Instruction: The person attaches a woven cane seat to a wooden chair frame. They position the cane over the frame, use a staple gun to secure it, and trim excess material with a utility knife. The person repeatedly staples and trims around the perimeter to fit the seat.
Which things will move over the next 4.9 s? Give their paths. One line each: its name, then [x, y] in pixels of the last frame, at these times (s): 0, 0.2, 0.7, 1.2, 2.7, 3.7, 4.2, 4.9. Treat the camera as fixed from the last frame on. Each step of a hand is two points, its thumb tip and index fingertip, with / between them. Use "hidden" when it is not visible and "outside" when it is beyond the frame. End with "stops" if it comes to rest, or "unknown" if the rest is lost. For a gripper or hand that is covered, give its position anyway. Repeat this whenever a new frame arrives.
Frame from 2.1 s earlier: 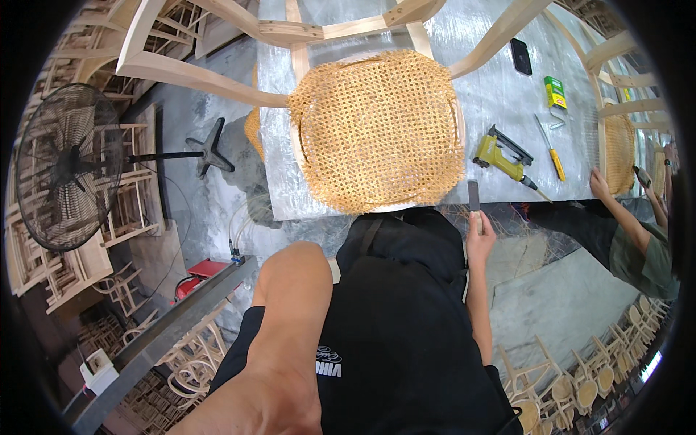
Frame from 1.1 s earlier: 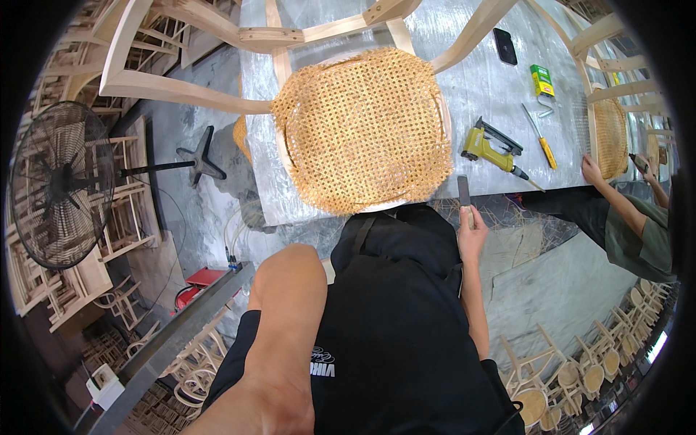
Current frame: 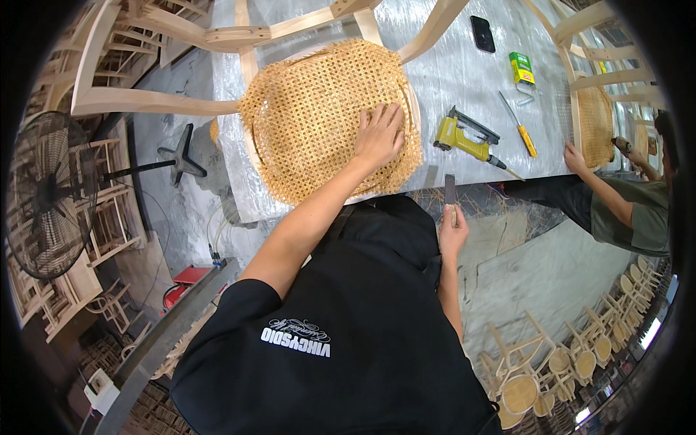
yellow-green pneumatic staple gun: [464, 135] [464, 135] [464, 135] [464, 135] [463, 137] [296, 109] [269, 119] [267, 117]
flat metal chisel with wooden handle: [450, 199] [451, 196] [448, 187] [439, 175] [433, 164] [433, 164] hidden hidden
left hand: [403, 132]/[401, 108] [404, 130]/[403, 106] [371, 141]/[364, 115] [275, 142]/[265, 146] [271, 134]/[271, 141] [273, 117]/[270, 125] stops
right hand: [446, 204]/[449, 202] [446, 201]/[449, 199] [447, 193]/[452, 190] [440, 180]/[444, 177] [466, 146]/[489, 134] [296, 108]/[296, 103] [267, 119]/[268, 117] [267, 120]/[269, 116]

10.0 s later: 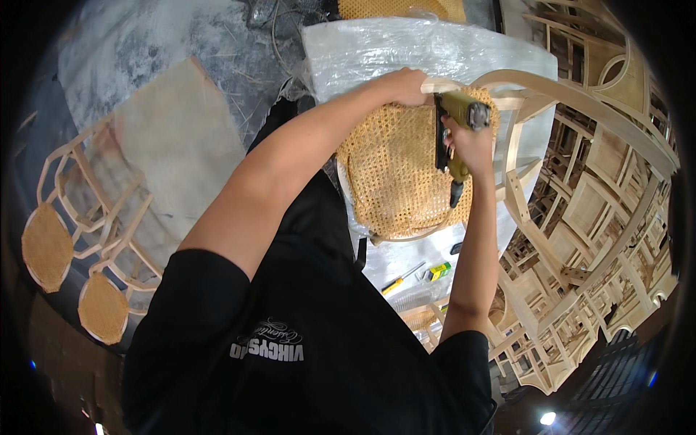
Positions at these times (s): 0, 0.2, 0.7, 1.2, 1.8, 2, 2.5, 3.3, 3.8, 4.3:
yellow-green pneumatic staple gun: [457, 128] [462, 141] [450, 130] [461, 137] [445, 130] [444, 128] [446, 133] [440, 132] [439, 129] [455, 175]
left hand: [438, 106]/[426, 94] [432, 112]/[413, 90] [428, 106]/[421, 94] [431, 106]/[416, 91] [423, 107]/[406, 92] [421, 105]/[406, 89] [422, 107]/[412, 92] [416, 106]/[411, 93] [412, 108]/[407, 93] [419, 104]/[411, 90]
right hand: [447, 119]/[446, 111] [455, 130]/[454, 121] [437, 119]/[438, 110] [452, 126]/[451, 118] [433, 122]/[432, 112] [432, 117]/[431, 114] [432, 124]/[433, 115] [429, 129]/[429, 122] [424, 121]/[424, 115] [447, 166]/[451, 161]

